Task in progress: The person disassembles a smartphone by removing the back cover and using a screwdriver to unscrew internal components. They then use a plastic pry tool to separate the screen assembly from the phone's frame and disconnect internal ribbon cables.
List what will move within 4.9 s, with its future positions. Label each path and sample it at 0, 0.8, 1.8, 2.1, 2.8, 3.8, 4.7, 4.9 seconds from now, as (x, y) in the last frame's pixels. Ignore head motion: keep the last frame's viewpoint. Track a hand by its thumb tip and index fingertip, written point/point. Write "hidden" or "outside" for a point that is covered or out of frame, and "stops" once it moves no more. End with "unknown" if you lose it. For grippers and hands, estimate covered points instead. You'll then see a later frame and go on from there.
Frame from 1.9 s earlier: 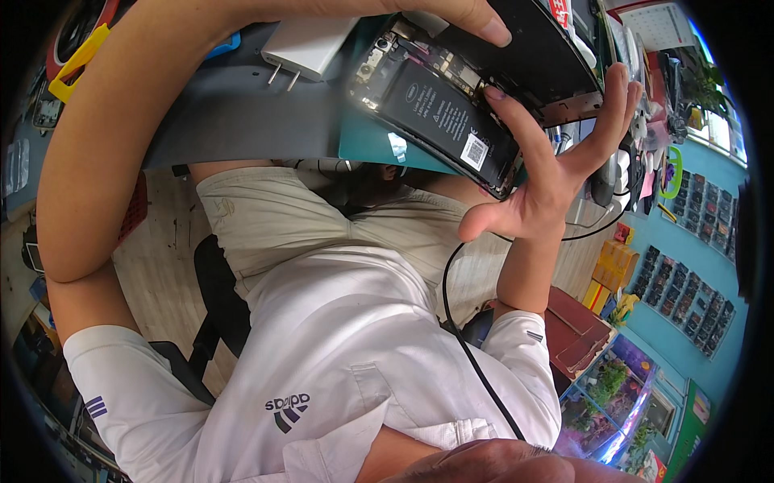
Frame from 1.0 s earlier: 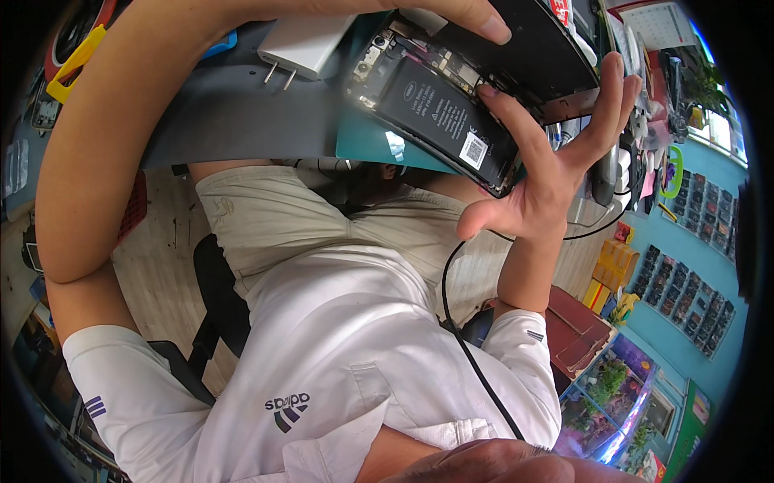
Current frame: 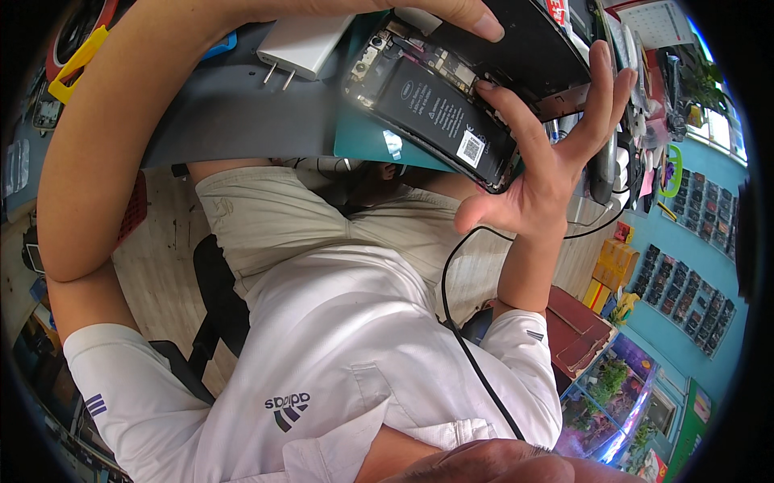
black phone screen assembly: (524, 52) (535, 52) (528, 50) (526, 47) (524, 47) (523, 47) (457, 120) (479, 126)
left hand: (501, 39)/(506, 16) (498, 29)/(503, 10) (502, 28)/(512, 8) (492, 25)/(499, 5) (505, 31)/(510, 13) (504, 39)/(516, 19) (385, 138)/(476, 55) (384, 133)/(495, 33)
right hand: (442, 234)/(488, 88) (471, 269)/(519, 130) (432, 202)/(491, 108) (458, 166)/(493, 111) (459, 164)/(485, 111) (416, 188)/(486, 114) (452, 194)/(540, 95) (460, 203)/(547, 103)

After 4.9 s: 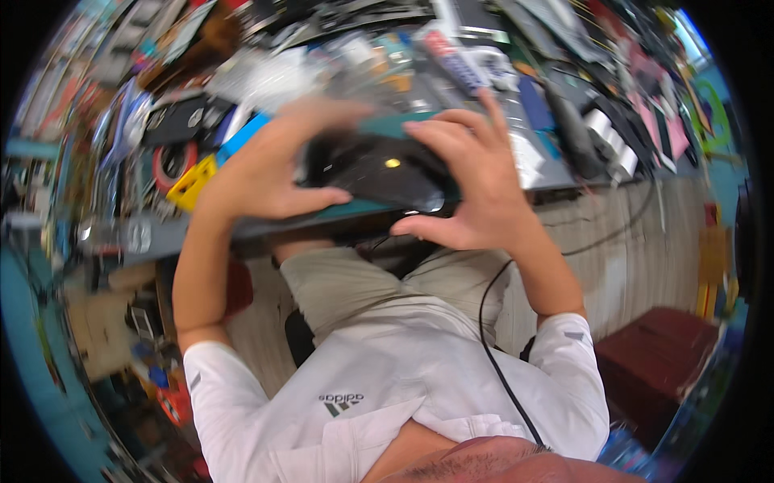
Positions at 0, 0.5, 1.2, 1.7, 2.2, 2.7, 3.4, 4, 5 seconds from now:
black phone screen assembly: (385, 170) (384, 172) (366, 167) stops
right hand: (402, 226)/(411, 128) (389, 232)/(399, 134) (387, 235)/(397, 137) (390, 240)/(401, 144) stops

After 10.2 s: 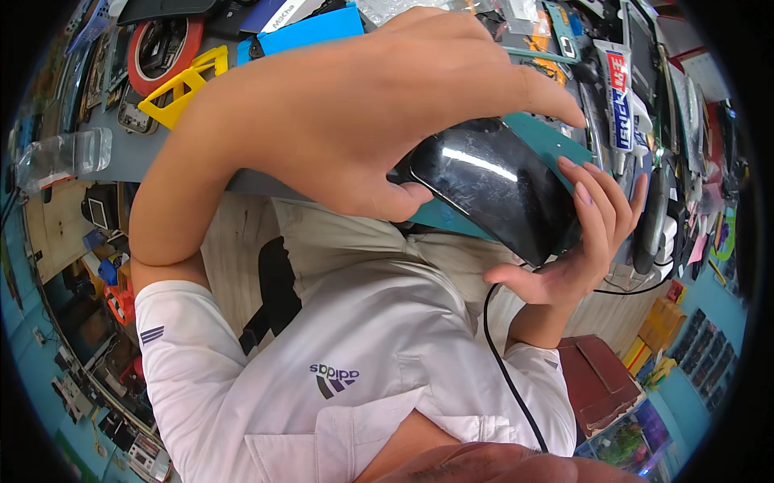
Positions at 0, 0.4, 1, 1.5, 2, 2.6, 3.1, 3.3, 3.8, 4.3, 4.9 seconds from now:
black phone screen assembly: (493, 187) (484, 182) (499, 177) (494, 175) (494, 174) (522, 162) (568, 131) (566, 127) (570, 121) (568, 115) (567, 114)
left hand: (450, 190)/(559, 130) (459, 191)/(553, 129) (459, 202)/(538, 157) (427, 196)/(505, 141) (419, 177)/(501, 111) (459, 161)/(493, 97) (494, 70)/(523, 47) (487, 57)/(509, 37) (487, 46)/(517, 27) (491, 52)/(516, 30) (490, 53)/(516, 29)
right hand: (473, 272)/(569, 177) (475, 282)/(574, 170) (482, 262)/(574, 167) (493, 246)/(574, 166) (500, 242)/(572, 170) (557, 232)/(592, 170) (600, 191)/(639, 169) (613, 216)/(640, 211) (539, 204)/(544, 197) (536, 191)/(543, 190) (536, 192)/(540, 192)

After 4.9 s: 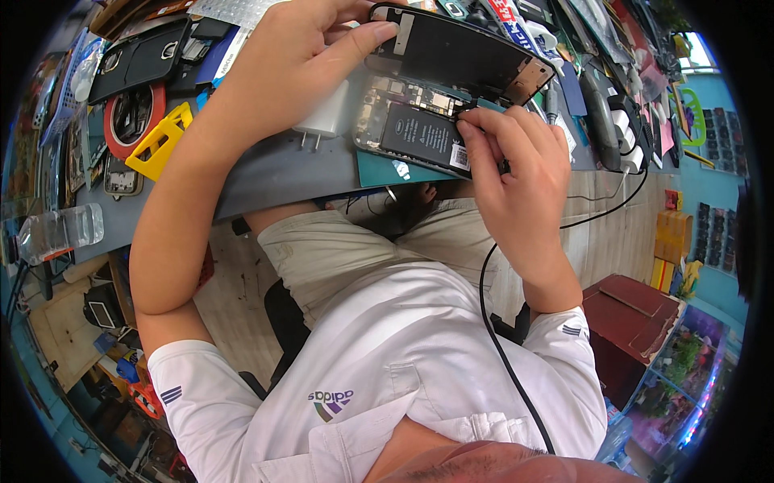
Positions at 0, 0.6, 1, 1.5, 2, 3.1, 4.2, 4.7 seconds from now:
black phone screen assembly: (460, 53) (459, 52) (460, 52) (453, 48) (446, 46) (395, 63) (431, 96) (440, 78)
gray precision screwdriver: hidden hidden hidden hidden hidden hidden (581, 112) (564, 156)
left hand: (380, 35)/(394, 11) (382, 32)/(395, 10) (385, 31)/(394, 11) (385, 27)/(394, 10) (386, 25)/(392, 9) (410, 93)/(411, 56) (452, 115)/(444, 88) (464, 90)/(457, 69)
right hand: (472, 131)/(474, 128) (470, 127)/(476, 123) (479, 131)/(474, 116) (490, 146)/(479, 115) (495, 125)/(478, 101) (544, 132)/(534, 120) (571, 103)/(574, 90) (578, 164)/(568, 143)

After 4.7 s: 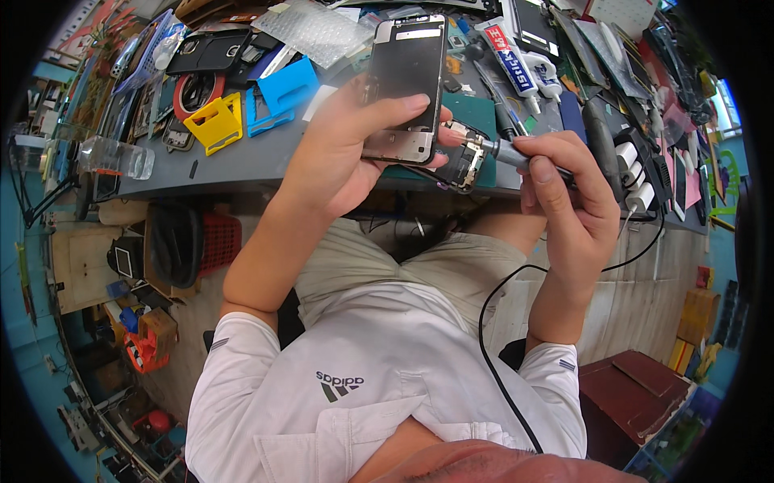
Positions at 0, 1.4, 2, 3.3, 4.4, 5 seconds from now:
black phone screen assembly: (405, 88) (420, 75) (429, 73) (462, 103) stops
gray precision screwdriver: (520, 157) (520, 153) (516, 150) (551, 160) (551, 149) (550, 150)
left hand: (417, 95)/(426, 84) (447, 94)/(444, 72) (454, 91)/(444, 68) (474, 126)/(472, 94) (466, 113)/(478, 97) (467, 115)/(479, 96)
right hand: (536, 165)/(523, 143) (512, 160)/(518, 126) (509, 160)/(516, 124) (545, 165)/(554, 145) (541, 157)/(552, 133) (541, 155)/(551, 135)

